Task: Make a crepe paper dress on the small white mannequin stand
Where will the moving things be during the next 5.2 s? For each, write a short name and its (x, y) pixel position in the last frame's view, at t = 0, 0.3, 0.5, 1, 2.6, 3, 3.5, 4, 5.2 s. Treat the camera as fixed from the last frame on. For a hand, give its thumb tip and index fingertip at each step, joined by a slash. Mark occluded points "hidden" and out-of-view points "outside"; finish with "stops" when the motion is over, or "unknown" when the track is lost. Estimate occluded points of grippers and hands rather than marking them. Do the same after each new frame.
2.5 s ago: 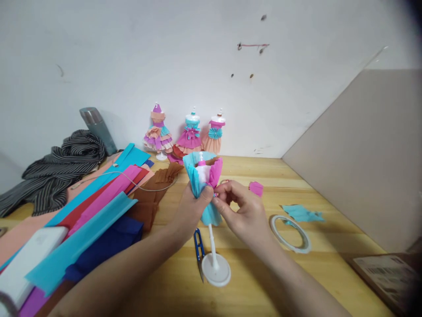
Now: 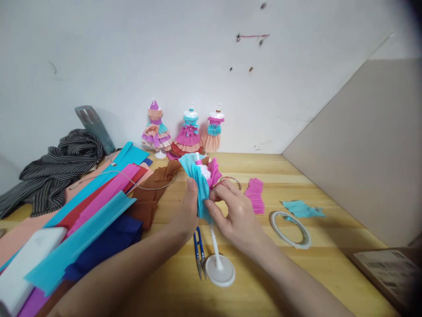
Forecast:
white mannequin stand with turquoise, pink and brown paper ruffles: (205, 192) (204, 190) (204, 189) (203, 187) (208, 188) (207, 188) (216, 187) stops
right hand: (210, 199)/(213, 208) (213, 195)/(216, 206) (214, 194)/(218, 206) (213, 194)/(216, 200) (211, 194)/(196, 177) (213, 197)/(197, 177) (219, 187)/(210, 174) (221, 186)/(212, 174) (222, 187)/(215, 177)

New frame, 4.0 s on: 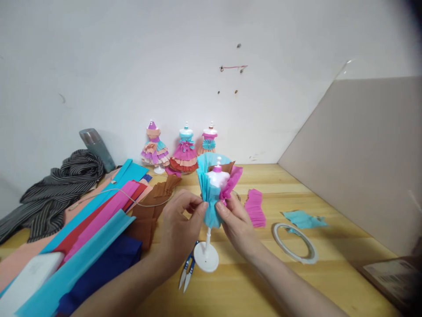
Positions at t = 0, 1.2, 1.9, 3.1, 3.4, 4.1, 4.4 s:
left hand: (203, 202)/(201, 212) (199, 200)/(200, 205) (209, 205)/(210, 211) (209, 205)/(210, 210) (207, 205)/(210, 208) (209, 207)/(210, 213) (209, 208)/(202, 216)

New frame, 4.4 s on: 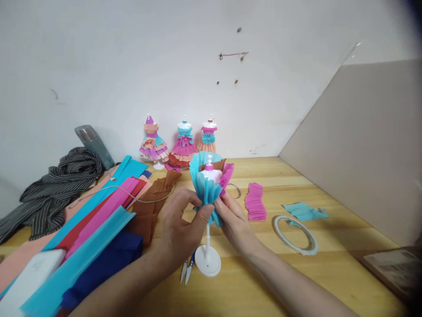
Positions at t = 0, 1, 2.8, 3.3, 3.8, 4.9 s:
white mannequin stand with turquoise, pink and brown paper ruffles: (209, 195) (210, 191) (206, 196) (206, 198) (201, 207) (224, 225)
left hand: (208, 204)/(201, 211) (208, 207)/(216, 208) (213, 205)/(219, 187) (212, 204)/(219, 202) (199, 199)/(220, 215) (228, 241)/(239, 243)
right hand: (215, 198)/(203, 185) (214, 199)/(203, 187) (218, 208)/(193, 199) (218, 209)/(201, 200) (219, 198)/(221, 202) (252, 189)/(246, 171)

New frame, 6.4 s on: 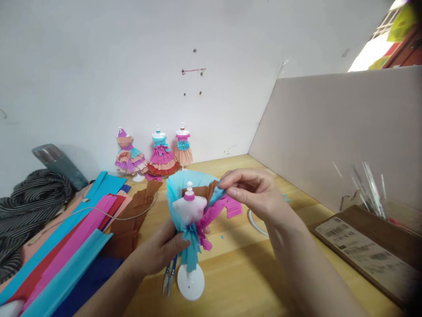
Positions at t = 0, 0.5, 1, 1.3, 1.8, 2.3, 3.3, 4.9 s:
white mannequin stand with turquoise, pink and brown paper ruffles: (191, 220) (196, 224) (177, 202) (150, 192) (174, 201) (180, 206) (184, 205) (183, 209)
left hand: (188, 235)/(200, 229) (196, 237)/(205, 230) (182, 212)/(187, 210) (150, 186)/(163, 186) (179, 204)/(185, 204) (185, 209)/(189, 209) (177, 199)/(186, 187) (174, 199)/(187, 197)
right hand: (224, 190)/(220, 187) (217, 195)/(207, 168) (201, 199)/(197, 196) (192, 225)/(192, 227) (183, 206)/(173, 201) (185, 205)/(195, 224) (187, 199)/(181, 206) (185, 206)/(193, 206)

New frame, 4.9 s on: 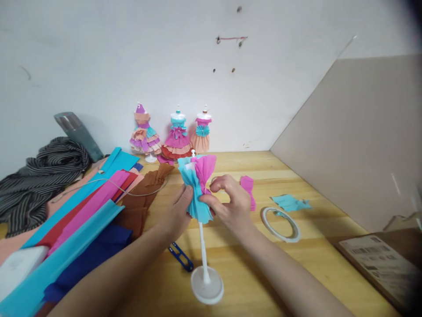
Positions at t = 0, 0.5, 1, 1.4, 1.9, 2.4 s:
left hand: (190, 183)/(203, 183) (192, 184)/(204, 189) (195, 189)/(205, 188) (196, 192)/(205, 189) (199, 203)/(207, 207) (201, 202)/(211, 190)
right hand: (201, 192)/(211, 194) (210, 190)/(204, 196) (209, 193)/(212, 203) (207, 194)/(214, 195) (197, 206)/(215, 210) (207, 207)/(212, 209)

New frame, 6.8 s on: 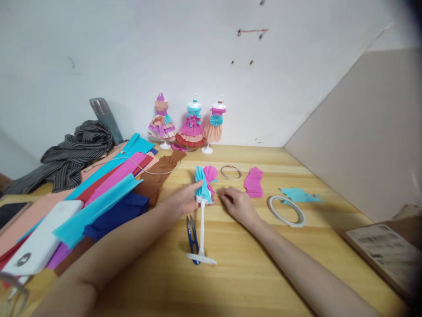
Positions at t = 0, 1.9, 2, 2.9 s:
white mannequin stand with turquoise, pink and brown paper ruffles: (204, 192) (169, 146) (181, 150) (193, 154)
small pleated brown crepe paper piece: (171, 161) (205, 153) (216, 157) (207, 167)
left hand: (202, 182)/(212, 188) (172, 137)/(173, 140) (182, 143)/(182, 145) (193, 150)/(198, 149)
right hand: (223, 195)/(219, 197) (208, 157)/(208, 156) (215, 160)/(215, 158) (206, 167)/(208, 165)

